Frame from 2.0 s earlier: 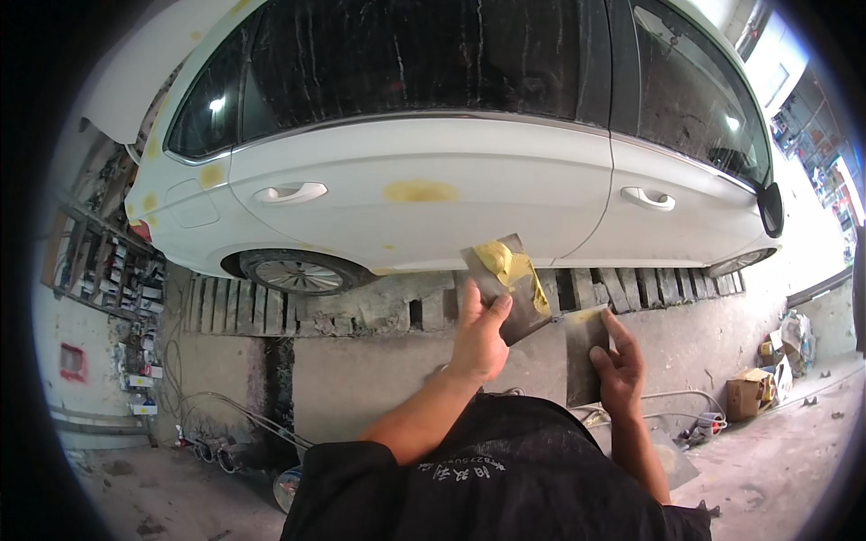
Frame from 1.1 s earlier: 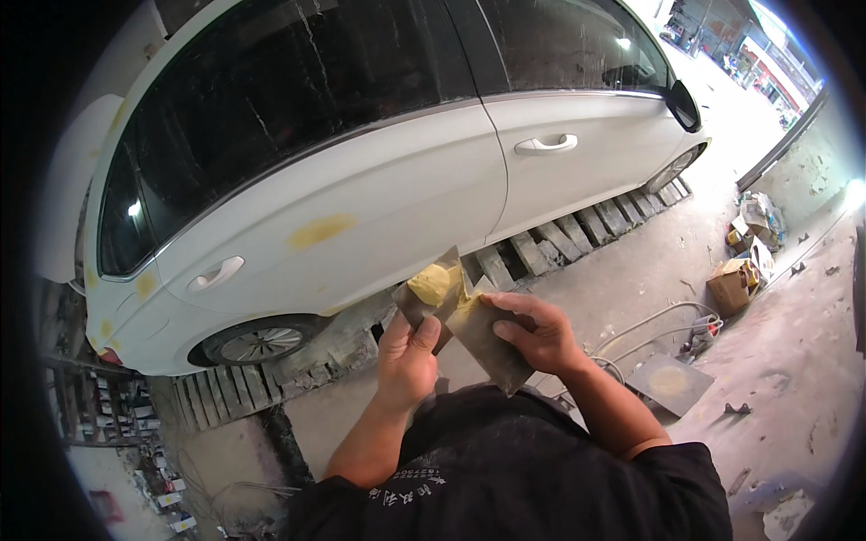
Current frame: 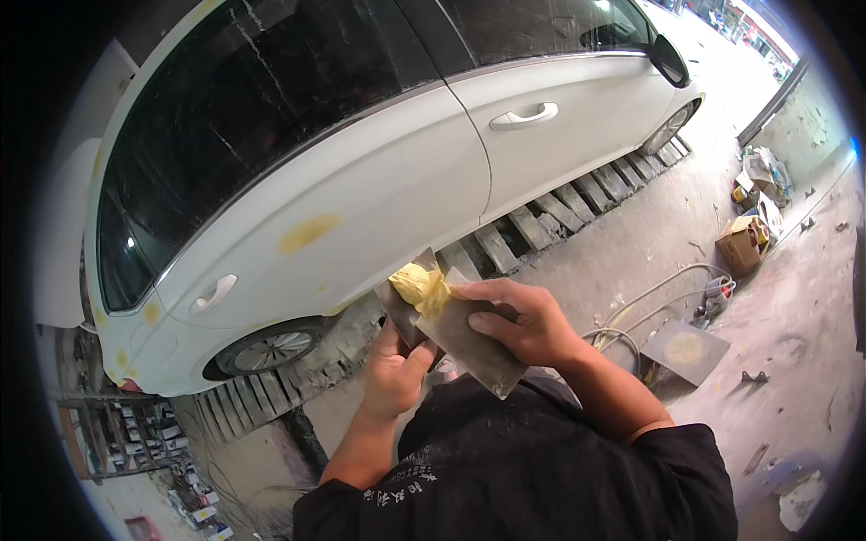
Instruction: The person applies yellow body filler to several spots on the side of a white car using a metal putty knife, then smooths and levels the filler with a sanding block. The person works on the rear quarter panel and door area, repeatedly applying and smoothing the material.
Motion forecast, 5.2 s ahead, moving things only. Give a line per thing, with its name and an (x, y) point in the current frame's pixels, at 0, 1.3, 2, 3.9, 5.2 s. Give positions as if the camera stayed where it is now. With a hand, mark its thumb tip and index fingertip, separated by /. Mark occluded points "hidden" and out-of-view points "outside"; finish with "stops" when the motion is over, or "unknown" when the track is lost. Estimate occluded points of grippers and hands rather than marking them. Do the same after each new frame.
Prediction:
dark metal putty scraper: (411, 310) (303, 399) (243, 473) (220, 533) (209, 499)
metal putty scraper with yellow-stained edge: (472, 338) (328, 407) (233, 461) hidden (206, 476)
lump of yellow body filler: (419, 287) (290, 373) (215, 450) hidden hidden
left hand: (437, 346)/(429, 297) (319, 406)/(304, 379) (253, 485)/(238, 468) (223, 538)/(219, 533) (206, 502)/(204, 494)
right hand: (478, 322)/(463, 292) (316, 384)/(297, 350) (227, 447)/(208, 440) (282, 417)/(288, 405) (203, 473)/(194, 456)

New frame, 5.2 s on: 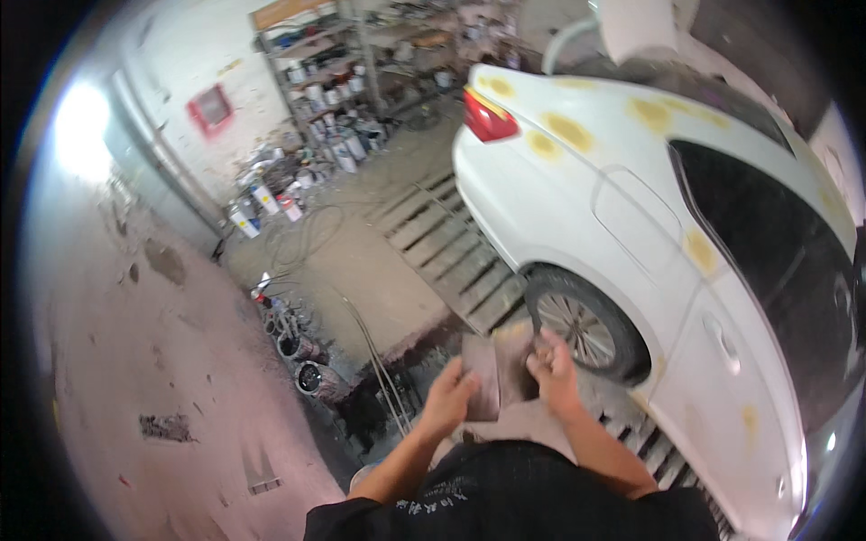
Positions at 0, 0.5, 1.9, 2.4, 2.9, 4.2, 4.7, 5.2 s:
dark metal putty scraper: (480, 377) (590, 373) (584, 393) (600, 418) (597, 417) (618, 419) (659, 390) (668, 385)
metal putty scraper with yellow-stained edge: (516, 361) (600, 440) (617, 429) (629, 425) (620, 443) (657, 447) (610, 451) (619, 452)
left hand: (473, 373)/(473, 357) (586, 376)/(584, 340) (579, 408)/(593, 397) (614, 402)/(624, 389) (612, 401)/(623, 388) (633, 408)/(631, 401) (644, 412)/(654, 373) (648, 438)/(660, 370)
right hand: (529, 363)/(542, 334) (610, 431)/(615, 402) (635, 423)/(644, 401) (642, 422)/(655, 399) (639, 432)/(651, 410) (668, 444)/(677, 430) (624, 440)/(632, 417) (635, 432)/(643, 409)

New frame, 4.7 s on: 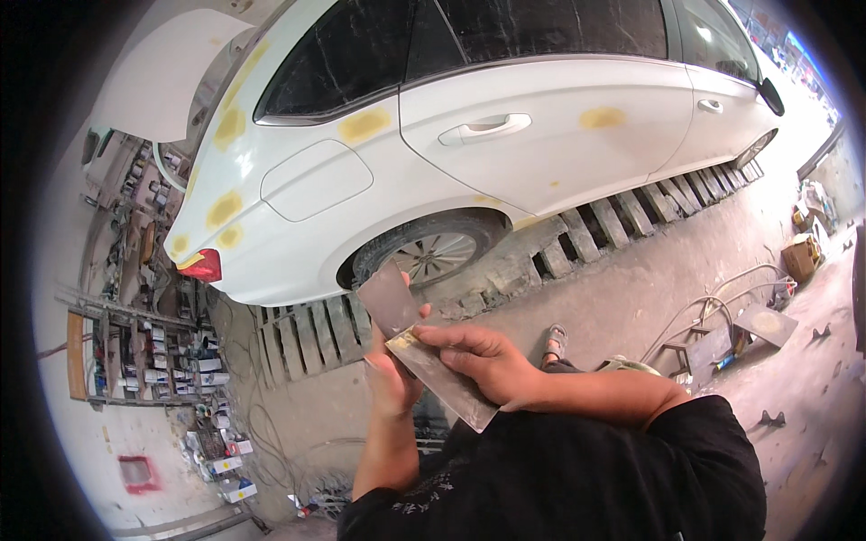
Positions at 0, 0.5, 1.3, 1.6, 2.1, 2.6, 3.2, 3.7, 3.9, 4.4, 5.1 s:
dark metal putty scraper: (390, 304) (383, 296) (388, 299) (433, 337) (394, 324) (366, 294) (371, 292) (363, 297) (352, 303) (352, 299) (366, 316)
metal putty scraper with yellow-stained edge: (442, 379) (434, 381) (439, 346) (451, 296) (465, 299) (440, 340) (441, 336) (443, 378) (440, 379) (437, 373) (483, 339)
left hand: (366, 364)/(393, 283) (398, 372)/(385, 280) (407, 358)/(393, 286) (415, 353)/(413, 292) (388, 322)/(388, 285) (358, 319)/(334, 278) (367, 316)/(351, 272) (356, 325)/(339, 282) (354, 335)/(326, 294) (345, 327)/(323, 285) (331, 322)/(328, 284)
right hand: (443, 354)/(419, 337) (424, 352)/(401, 332) (439, 321)/(420, 298) (467, 279)/(447, 258) (472, 290)/(453, 270) (440, 325)/(418, 306) (441, 324)/(417, 311) (440, 337)/(420, 322) (435, 341)/(413, 326) (437, 340)/(416, 325) (482, 309)/(460, 293)

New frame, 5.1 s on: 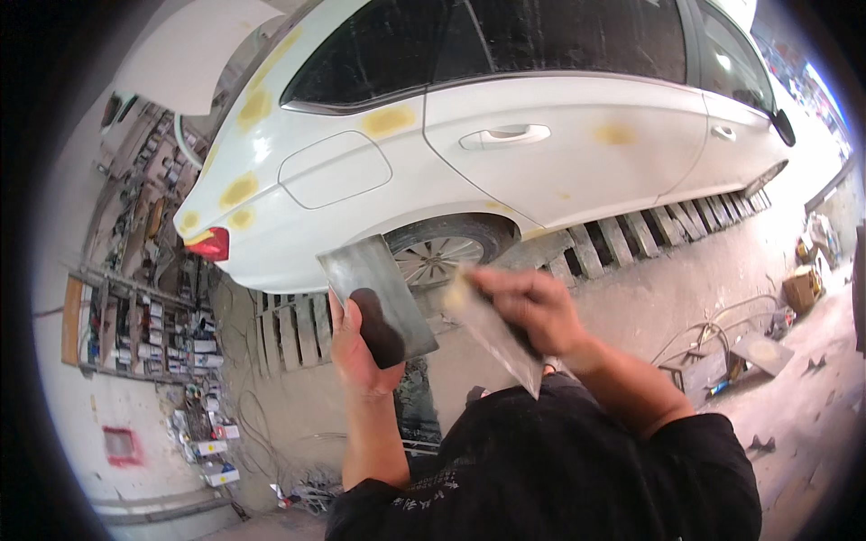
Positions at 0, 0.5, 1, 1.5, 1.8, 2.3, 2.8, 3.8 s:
dark metal putty scraper: (379, 300) (389, 303) (402, 297) (345, 302) (382, 307) (404, 298) (415, 300) (421, 312)
metal putty scraper with yellow-stained edge: (492, 331) (479, 282) (466, 329) (463, 344) (453, 355) (447, 372) (451, 367) (458, 335)
left hand: (345, 302)/(344, 265) (365, 301)/(362, 264) (382, 294)/(381, 279) (333, 291)/(349, 267) (350, 290)/(390, 267) (377, 290)/(420, 290) (384, 289)/(423, 284) (390, 296)/(427, 287)
right hand: (494, 302)/(475, 284) (486, 268)/(474, 236) (455, 298)/(451, 257) (465, 321)/(459, 289) (462, 346)/(446, 313) (440, 354)/(419, 332) (446, 344)/(426, 325) (450, 326)/(431, 303)

